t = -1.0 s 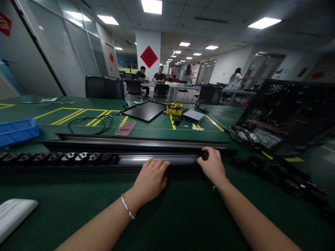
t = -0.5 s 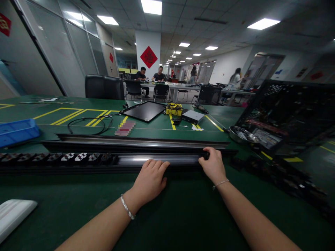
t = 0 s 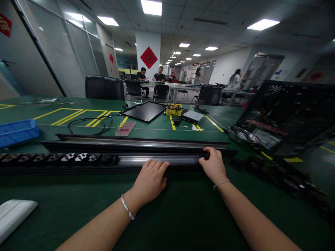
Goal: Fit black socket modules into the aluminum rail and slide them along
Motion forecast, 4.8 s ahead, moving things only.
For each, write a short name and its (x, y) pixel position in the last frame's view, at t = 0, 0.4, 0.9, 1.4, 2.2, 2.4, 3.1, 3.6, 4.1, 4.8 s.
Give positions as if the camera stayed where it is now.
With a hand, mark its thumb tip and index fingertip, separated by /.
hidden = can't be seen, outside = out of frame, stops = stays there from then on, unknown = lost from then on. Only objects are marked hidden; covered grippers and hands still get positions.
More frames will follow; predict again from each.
black socket module: (206, 155) (206, 155) (206, 156) (208, 156) (210, 155) (211, 155) (212, 155) (213, 155) (214, 154) (230, 151)
right hand: (203, 158)/(203, 151) (203, 158)/(202, 152) (203, 157)/(203, 151) (204, 157)/(206, 150) (207, 157)/(209, 151) (207, 157)/(209, 151) (208, 157)/(212, 151) (209, 157)/(212, 151) (210, 157)/(213, 153) (227, 153)/(230, 148)

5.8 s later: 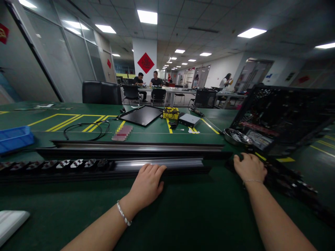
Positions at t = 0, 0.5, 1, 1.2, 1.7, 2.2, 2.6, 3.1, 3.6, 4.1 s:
left hand: (161, 182)/(167, 168) (161, 181)/(166, 168) (161, 180)/(166, 169) (161, 181)/(167, 169) (133, 175)/(129, 158) (117, 186)/(114, 166) (114, 182)/(107, 164) (110, 182)/(109, 163) (109, 181)/(111, 165) (109, 181)/(111, 165)
right hand: (236, 155)/(240, 154) (224, 155)/(233, 152) (238, 157)/(242, 154) (231, 152)/(233, 148) (176, 173)/(175, 160) (178, 175)/(178, 163) stops

